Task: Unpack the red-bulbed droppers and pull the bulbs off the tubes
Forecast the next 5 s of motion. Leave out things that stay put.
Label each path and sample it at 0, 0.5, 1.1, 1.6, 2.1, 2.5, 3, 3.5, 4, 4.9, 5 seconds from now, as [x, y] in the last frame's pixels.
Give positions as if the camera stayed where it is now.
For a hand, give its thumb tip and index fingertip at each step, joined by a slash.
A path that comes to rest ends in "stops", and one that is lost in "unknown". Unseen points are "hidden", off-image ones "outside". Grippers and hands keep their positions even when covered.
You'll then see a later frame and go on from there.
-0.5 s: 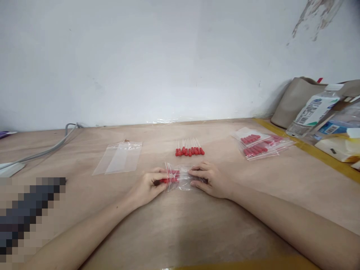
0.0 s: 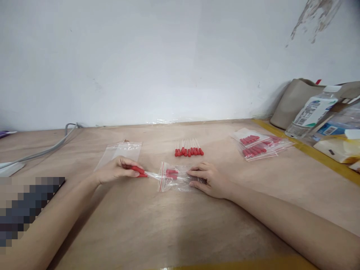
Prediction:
bunch of red-bulbed droppers: [145, 173] [148, 149] [163, 145] [170, 151] stops
bunch of red-bulbed droppers: [177, 174] [177, 174] [177, 174] [177, 174] [177, 174] [177, 174] [177, 174] [177, 174] [174, 178] [153, 146] [157, 148]
left hand: [139, 175]/[145, 170] [147, 151]/[146, 148] [164, 147]/[163, 146] [168, 149]/[167, 149] [168, 158]/[170, 151] [170, 156]/[169, 151] [163, 174]/[165, 175] [171, 182]/[170, 177] [170, 187]/[175, 172] [150, 152]/[155, 148] [155, 155]/[160, 152]

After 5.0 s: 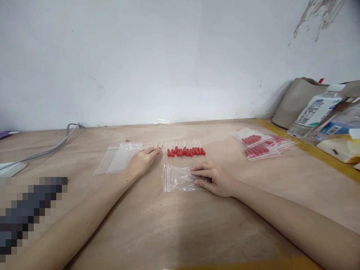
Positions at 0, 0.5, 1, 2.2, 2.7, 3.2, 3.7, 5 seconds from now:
clear zip bag: [181, 178] [181, 178] [182, 182] [147, 152] [124, 156] stops
clear zip bag: [250, 138] [250, 138] [250, 138] [247, 136] [223, 121] [168, 190] stops
left hand: [157, 154]/[162, 151] [166, 157]/[166, 149] [172, 189]/[179, 171] [134, 153]/[132, 150] [121, 157]/[110, 153] [176, 197]/[183, 173] [179, 183]/[189, 176] [185, 180]/[186, 183]
right hand: [198, 182]/[190, 174] [197, 183]/[190, 175] [197, 191]/[188, 173] [249, 143]/[248, 145] [236, 129]/[233, 124] [191, 197]/[179, 182] [196, 180]/[190, 180] [194, 182]/[191, 186]

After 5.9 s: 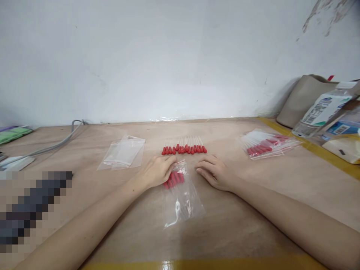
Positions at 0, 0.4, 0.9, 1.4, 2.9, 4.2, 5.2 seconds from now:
clear zip bag: [182, 195] [183, 194] [182, 176] stops
bunch of red-bulbed droppers: hidden hidden hidden hidden [183, 173] [155, 144] [157, 149]
left hand: [175, 164]/[175, 166] [170, 167]/[166, 172] [171, 173]/[171, 168] [178, 180]/[176, 173] [172, 174]/[180, 169] [154, 146]/[153, 143] [159, 156]/[157, 149]
right hand: [200, 170]/[196, 170] [195, 211]/[196, 190] [201, 181]/[196, 173] [198, 178]/[194, 167] stops

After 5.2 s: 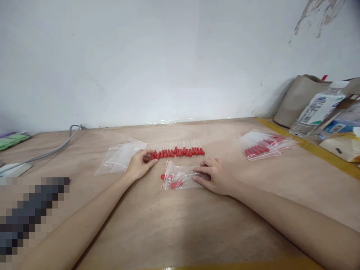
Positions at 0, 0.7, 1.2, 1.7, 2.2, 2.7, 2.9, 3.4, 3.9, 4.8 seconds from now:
clear zip bag: [181, 177] [183, 177] [184, 180] [183, 177] [182, 177] [182, 177] [182, 177] [182, 175] [181, 179] [163, 156]
clear zip bag: [254, 146] [254, 146] [254, 146] [254, 146] [254, 146] [254, 146] [254, 146] [254, 146] [254, 146] [244, 146]
bunch of red-bulbed droppers: [176, 181] [176, 181] [176, 178] [169, 175] [143, 139] [154, 153] stops
left hand: [157, 159]/[155, 153] [165, 176]/[169, 176] [172, 180]/[177, 176] [165, 177]/[166, 176] [138, 144]/[139, 140] [155, 155]/[159, 149] [159, 159]/[157, 147] [155, 156]/[156, 146] [168, 186]/[176, 169] [146, 160]/[139, 152]
right hand: [196, 179]/[193, 172] [196, 179]/[193, 173] [197, 176]/[196, 177] [196, 177]/[195, 176] [196, 178]/[196, 176] [196, 178]/[196, 175] [196, 177]/[196, 175] [199, 173]/[194, 167] [195, 190]/[186, 172] [234, 151]/[230, 149]

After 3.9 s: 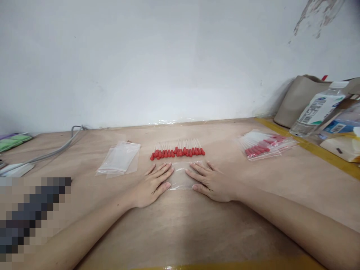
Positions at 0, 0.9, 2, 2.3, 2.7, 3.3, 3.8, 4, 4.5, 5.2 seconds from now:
clear zip bag: [181, 178] [164, 156] [123, 157] stops
clear zip bag: [255, 147] [243, 146] [182, 179] [177, 180] [174, 183] [174, 183] [174, 183] [169, 182] [177, 181] [178, 179]
left hand: [169, 186]/[176, 169] [147, 160]/[139, 152] [185, 184]/[192, 173] [180, 190]/[189, 175] [186, 178]/[195, 172] [186, 177]/[192, 179] [186, 180]/[187, 181] [177, 172]/[183, 171] [175, 189]/[177, 171] [178, 187]/[180, 171]
right hand: [195, 189]/[186, 172] [234, 151]/[230, 149] [203, 166]/[201, 167] [197, 177]/[195, 175] [195, 178]/[195, 181] [194, 180]/[191, 183] [195, 180]/[191, 184] [194, 187]/[192, 185] [189, 181]/[189, 183] [187, 179]/[188, 174]

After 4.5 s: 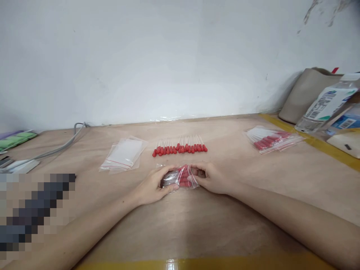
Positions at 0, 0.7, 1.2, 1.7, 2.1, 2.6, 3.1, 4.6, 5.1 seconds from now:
bunch of red-bulbed droppers: hidden [185, 172] [188, 170] [192, 165] [195, 163] [201, 129] [202, 145] stops
bunch of red-bulbed droppers: hidden hidden hidden [183, 179] [183, 179] [183, 179] [183, 179] [188, 172] [196, 165]
right hand: [191, 177]/[191, 179] [189, 175]/[190, 171] [193, 171]/[190, 174] [197, 167]/[195, 164] [203, 161]/[200, 157] [207, 133]/[205, 130] [200, 149]/[197, 146] [191, 180]/[189, 173] [201, 159]/[202, 156]

